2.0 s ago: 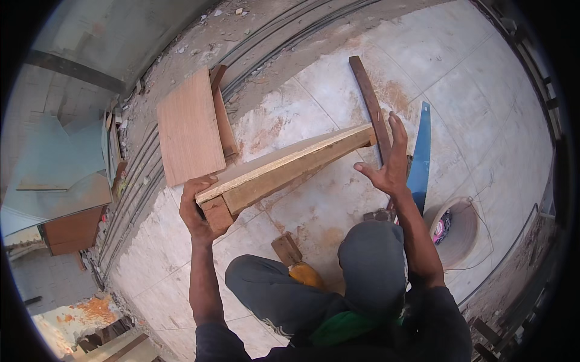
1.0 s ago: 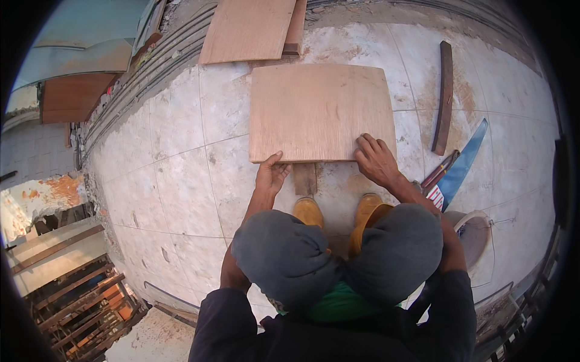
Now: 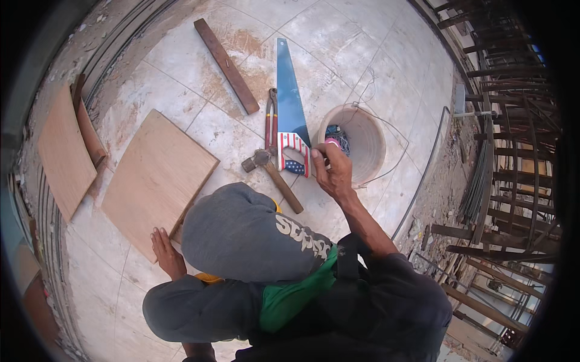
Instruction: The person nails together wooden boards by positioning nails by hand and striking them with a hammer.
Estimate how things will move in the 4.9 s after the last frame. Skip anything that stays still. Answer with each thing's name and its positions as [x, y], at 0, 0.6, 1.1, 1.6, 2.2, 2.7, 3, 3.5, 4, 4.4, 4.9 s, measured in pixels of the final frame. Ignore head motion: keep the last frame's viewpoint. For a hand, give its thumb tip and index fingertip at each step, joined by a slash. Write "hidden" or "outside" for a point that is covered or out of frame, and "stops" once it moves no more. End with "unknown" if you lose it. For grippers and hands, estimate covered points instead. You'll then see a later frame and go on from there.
ball-peen hammer with wooden handle: [273, 175] [273, 175] [273, 175] [273, 175] [273, 175] [273, 175] [273, 175] [273, 175] [273, 175] [273, 175] [260, 167]
small metal nail: hidden hidden hidden hidden hidden hidden hidden hidden [178, 215] [191, 241] [158, 262]
left hand: [167, 243]/[159, 230] [170, 256]/[154, 244] unknown
right hand: [314, 153]/[317, 148] [329, 149]/[325, 144] [337, 151]/[332, 143] [345, 144]/[345, 142] [336, 142]/[343, 131] [345, 143]/[342, 147] [342, 139]/[344, 148] [365, 132]/[360, 135] [181, 209]/[182, 207] [189, 238]/[189, 231] [262, 175]/[270, 166]

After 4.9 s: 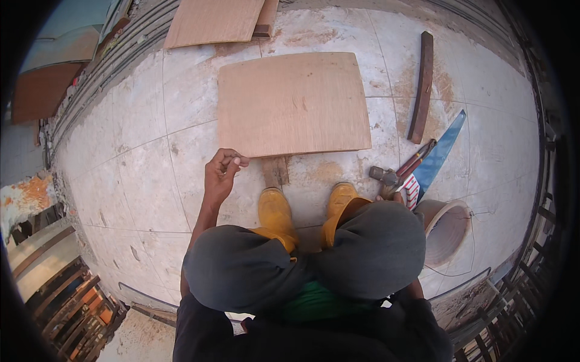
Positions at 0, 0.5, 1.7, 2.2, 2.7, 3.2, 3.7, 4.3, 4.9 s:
ball-peen hammer with wooden handle: [386, 185] [390, 179] [291, 133] [294, 135] [290, 143] [299, 134] [297, 142] [298, 129] [319, 140]
small metal nail: [241, 163] [242, 147] [257, 147] [260, 149] [260, 150] hidden hidden hidden hidden
left hand: [243, 159]/[244, 158] [245, 149]/[245, 140] [261, 149]/[259, 144] [263, 150]/[263, 148] [262, 151]/[260, 148] [253, 146]/[248, 139] [238, 119]/[240, 147] stops
right hand: [383, 192]/[393, 192] [390, 192]/[397, 195] [310, 150]/[316, 139] [313, 152]/[319, 141] [310, 156]/[311, 142] [315, 152]/[320, 141] [317, 158]/[319, 145] [309, 149]/[313, 136] [318, 158]/[322, 144]

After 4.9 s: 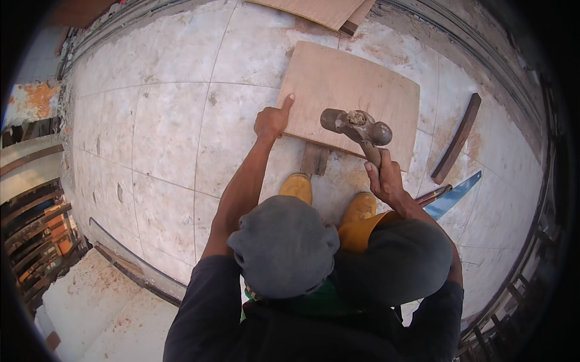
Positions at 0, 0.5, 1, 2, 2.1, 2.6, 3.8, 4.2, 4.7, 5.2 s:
plywood panel with wooden battens: [352, 101] [349, 102] [345, 103] [351, 98] [349, 96] [306, 106] [312, 103] stops
ball-peen hammer with wooden handle: [368, 147] [338, 138] [334, 132] [362, 147] [371, 149] [408, 196] [400, 193] stops
left hand: [295, 96]/[278, 122] [292, 98]/[277, 126] [289, 98]/[275, 127] [288, 87]/[274, 115] [281, 85]/[268, 114] [237, 104]/[227, 124] [295, 148]/[317, 128] [294, 149]/[314, 127] [295, 148]/[313, 124] [297, 144]/[306, 119]
right hand: [362, 162]/[369, 151] [352, 158]/[360, 150] [347, 153]/[358, 147] [370, 168]/[380, 167] [380, 171]/[387, 171] [395, 206]/[395, 209] [418, 256]/[429, 247] [413, 265]/[415, 261] [419, 254]/[420, 247] [419, 252]/[421, 243]

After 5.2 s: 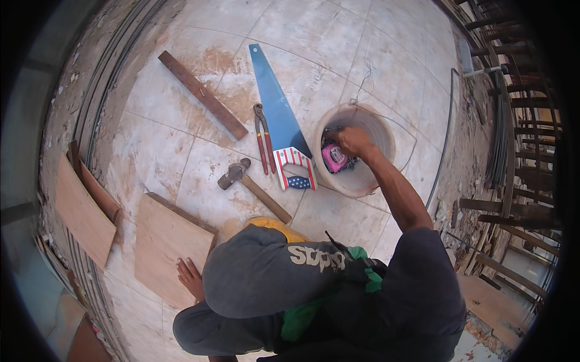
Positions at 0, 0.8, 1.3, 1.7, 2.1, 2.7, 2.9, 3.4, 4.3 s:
right hand: [339, 143]/[331, 137] [341, 141]/[333, 136] [336, 140]/[328, 137] [338, 137]/[331, 134] [336, 137]/[333, 134] [340, 134]/[341, 131] [350, 129]/[352, 127] [354, 125]/[359, 124] [341, 134]/[342, 135]

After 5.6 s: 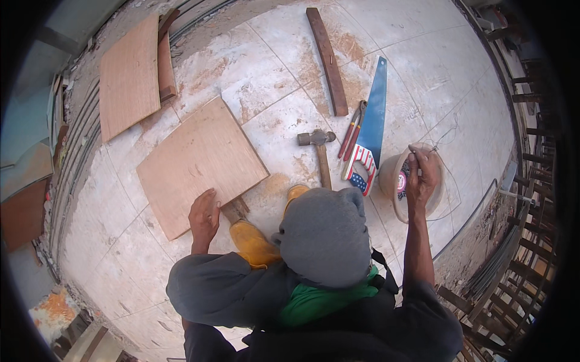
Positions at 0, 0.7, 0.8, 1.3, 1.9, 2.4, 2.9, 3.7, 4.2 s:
ball-peen hammer with wooden handle: [321, 154] [321, 154] [321, 154] [321, 154] [321, 154] [330, 150] [326, 146] [232, 183] [234, 188]
small metal nail: [412, 149] [232, 181] [227, 192] [208, 197] [216, 201] [218, 199] [216, 202] [222, 195] [221, 198]
left hand: [220, 202]/[216, 192] [225, 180]/[227, 178] [221, 187]/[221, 187] [209, 195]/[208, 194] [220, 199]/[219, 197] [219, 199]/[218, 197] [220, 200]/[219, 198] [225, 197]/[222, 194] [224, 199]/[223, 195]
right hand: [408, 156]/[409, 147] [239, 176]/[239, 172] [258, 170]/[258, 165] [266, 177]/[268, 153] [270, 176]/[269, 154] [331, 182]/[343, 169] [328, 157]/[328, 157] [250, 189]/[240, 174] [253, 191]/[244, 177]

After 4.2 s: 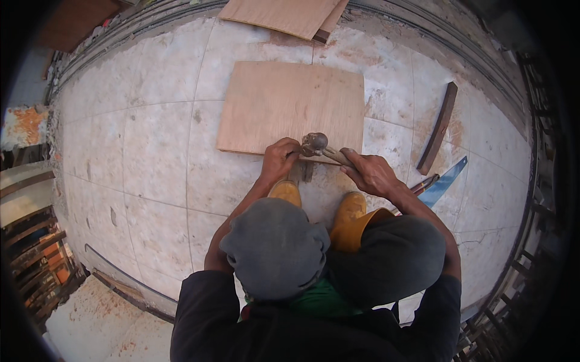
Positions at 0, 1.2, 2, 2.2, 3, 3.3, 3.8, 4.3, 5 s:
ball-peen hammer with wooden handle: [333, 155] [339, 143] [354, 146] [350, 143] [345, 125] [336, 138] [348, 136] [354, 121] [325, 130]
left hand: [300, 154]/[302, 150] [292, 132]/[287, 107] [244, 123]/[236, 129] [245, 123]/[234, 128] [245, 123]/[234, 129] [247, 122]/[238, 128] [246, 122]/[236, 127] [248, 123]/[239, 128] [249, 127]/[237, 132]
right hand: [346, 170]/[347, 153] [355, 160]/[355, 143] [360, 164]/[362, 155] [358, 161]/[360, 149] [355, 146]/[358, 123] [350, 154]/[352, 136] [356, 152]/[359, 136] [356, 140]/[362, 126] [342, 141]/[350, 132]

